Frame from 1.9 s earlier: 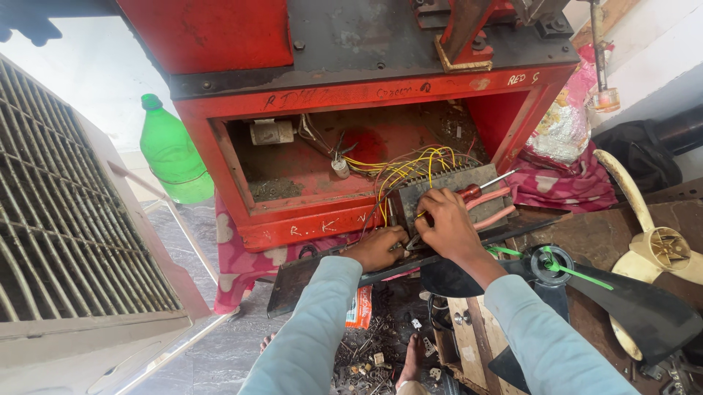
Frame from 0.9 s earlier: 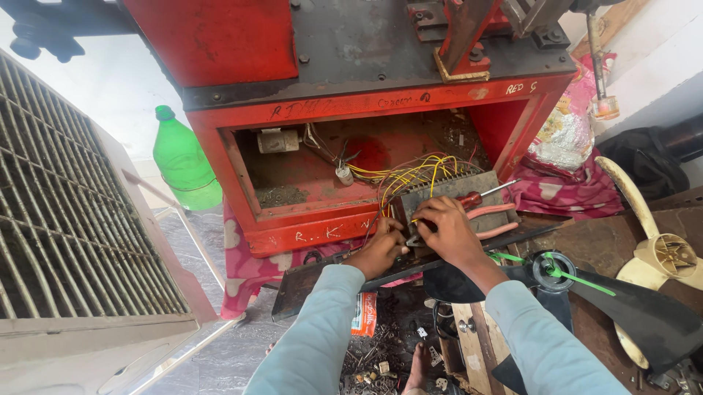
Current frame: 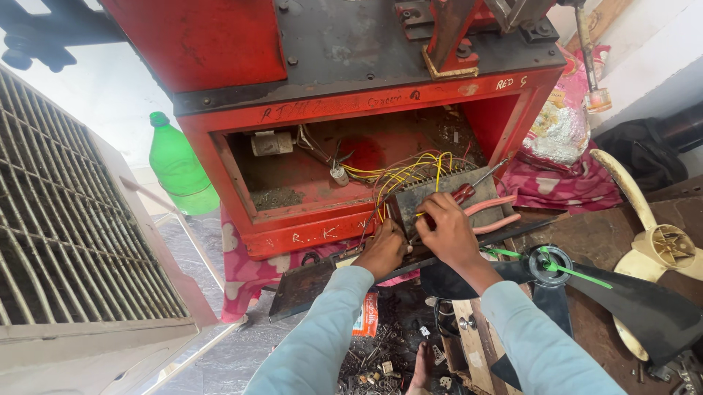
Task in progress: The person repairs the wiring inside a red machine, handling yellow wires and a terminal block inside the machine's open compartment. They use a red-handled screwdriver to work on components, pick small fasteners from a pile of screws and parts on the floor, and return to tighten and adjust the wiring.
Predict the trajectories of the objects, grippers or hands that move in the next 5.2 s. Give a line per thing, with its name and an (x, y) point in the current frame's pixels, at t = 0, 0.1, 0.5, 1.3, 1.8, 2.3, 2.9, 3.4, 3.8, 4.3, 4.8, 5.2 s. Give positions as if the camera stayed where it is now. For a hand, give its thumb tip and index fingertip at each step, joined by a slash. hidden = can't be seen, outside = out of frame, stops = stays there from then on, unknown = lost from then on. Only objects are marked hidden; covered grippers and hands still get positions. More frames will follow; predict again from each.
yellow wire: (420, 215) (420, 214) (412, 214) (408, 217) (406, 217) (405, 218) (404, 219) stops
left hand: (410, 250)/(402, 245) (410, 248)/(403, 244) (395, 226)/(391, 224) (396, 220)/(397, 216) (396, 217)/(402, 214) (396, 216)/(403, 213) (396, 218)/(397, 212) stops
right hand: (422, 218)/(421, 211) (422, 217)/(421, 210) (415, 221)/(405, 206) (414, 219)/(418, 212) (415, 221)/(412, 215) (414, 222)/(412, 216) (409, 224)/(412, 217) (410, 223)/(409, 214) (409, 224)/(407, 215) (410, 223)/(407, 216) (406, 232)/(403, 216) (404, 230)/(402, 218)

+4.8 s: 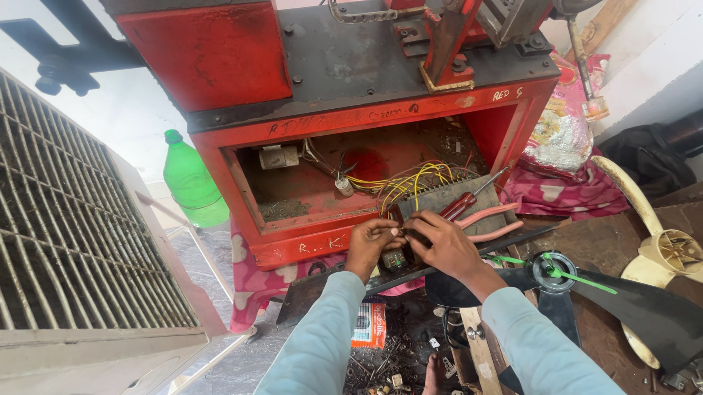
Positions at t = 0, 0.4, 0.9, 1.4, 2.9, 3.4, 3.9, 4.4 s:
yellow wire: (403, 228) (404, 229) (406, 230) (407, 228) (408, 232) (409, 219) (419, 208) (416, 217)
left hand: (397, 228)/(399, 223) (400, 231)/(402, 225) (405, 234)/(406, 225) (403, 231)/(406, 228) (401, 237)/(403, 237) (405, 219)/(408, 217) (415, 205)/(424, 210) (411, 211)/(411, 211)
right hand: (411, 241)/(408, 226) (409, 239)/(406, 227) (412, 235)/(412, 226) (413, 233)/(415, 226) (414, 236)/(420, 227) (417, 231)/(416, 221) (419, 225)/(422, 215) (421, 220)/(426, 212)

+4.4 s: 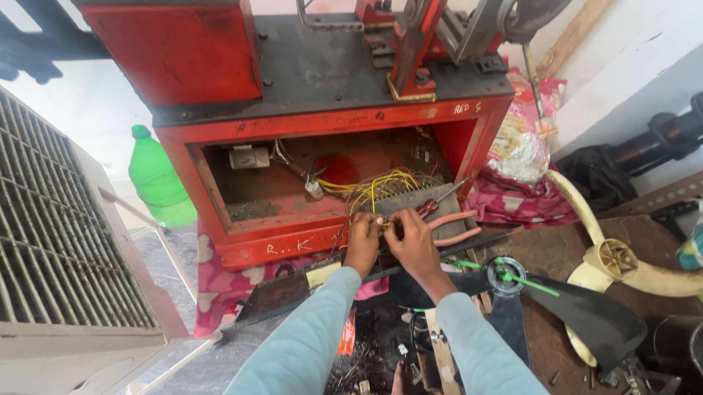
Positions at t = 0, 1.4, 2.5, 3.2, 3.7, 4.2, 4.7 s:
right hand: (389, 226)/(395, 218) (402, 213)/(398, 213) (389, 225)/(387, 219) (385, 231)/(384, 215) (393, 221)/(391, 218) (396, 218)/(394, 215) (393, 223)/(395, 222)

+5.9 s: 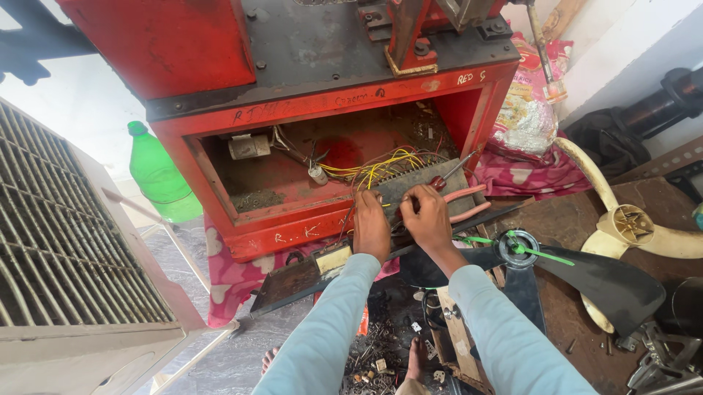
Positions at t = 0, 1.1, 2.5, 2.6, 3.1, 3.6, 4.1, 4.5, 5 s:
yellow wire: (387, 205) (388, 205) (371, 206) (371, 206) (371, 206) (371, 206) (371, 206) (371, 206) hidden
small metal terminal piece: hidden hidden hidden hidden (394, 263) (398, 320) (379, 344) (367, 380) (350, 383)
left hand: (379, 199)/(377, 195) (383, 199)/(380, 195) (372, 233)/(376, 224) (377, 232)/(379, 227) (392, 263)/(390, 260) (392, 316)/(391, 314) (377, 340)/(375, 337) (364, 382)/(364, 376) (344, 388)/(347, 382)
right hand: (406, 196)/(408, 197) (397, 204)/(400, 201) (381, 252)/(381, 220) (369, 268)/(387, 228) (402, 273)/(397, 272) (408, 322)/(404, 320) (382, 349)/(381, 347) (369, 381)/(369, 379) (356, 388)/(354, 382)

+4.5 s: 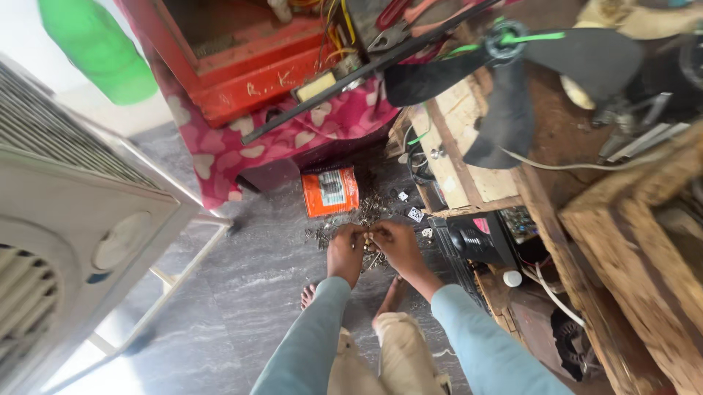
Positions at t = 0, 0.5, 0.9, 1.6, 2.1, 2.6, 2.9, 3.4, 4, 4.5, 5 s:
small metal terminal piece: (366, 234) (350, 252) (350, 216) (359, 208) (355, 202) (361, 206) (364, 206) (368, 200) (370, 194) (373, 192) (379, 194)
left hand: (363, 236)/(362, 232) (345, 257)/(347, 252) (347, 218)/(349, 218) (358, 214)/(355, 212) (354, 203)/(352, 202) (360, 208)/(358, 205) (364, 209)/(363, 205) (364, 194)/(370, 196) (370, 194)/(368, 194) (373, 193)/(372, 193) (378, 195)/(375, 195)
right hand: (368, 233)/(367, 233) (356, 255)/(352, 251) (357, 219)/(355, 219) (361, 211)/(361, 213) (359, 203)/(356, 205) (365, 207)/(362, 209) (369, 208)/(366, 207) (372, 205)/(371, 204) (374, 197)/(375, 196) (378, 196)/(382, 199) (382, 202)/(384, 203)

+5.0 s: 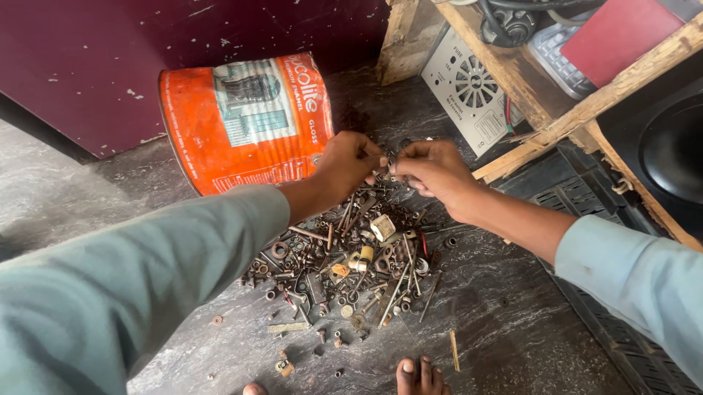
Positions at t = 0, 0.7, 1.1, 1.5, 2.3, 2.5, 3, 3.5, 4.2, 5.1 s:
small metal terminal piece: (386, 161) (397, 175) (413, 204) (409, 209) (397, 218) (399, 214) (381, 196) (378, 182) (378, 175) (374, 175)
small metal screw: hidden hidden hidden hidden (436, 232) (433, 214) (386, 194) (381, 182) (381, 176) (378, 175)
left hand: (384, 162)/(379, 165) (395, 172)/(394, 180) (409, 200)/(408, 208) (406, 206)/(406, 209) (395, 221)/(389, 218) (396, 213)/(395, 218) (376, 196)/(380, 194) (374, 181)/(378, 181) stops
right hand: (396, 170)/(400, 172) (439, 199)/(432, 198) (443, 234)/(440, 230) (444, 243)/(443, 235) (443, 237)/(441, 233) (433, 218)/(431, 215) (394, 192)/(386, 189) (389, 182)/(383, 177) (388, 176)/(383, 170) (385, 176)/(380, 171)

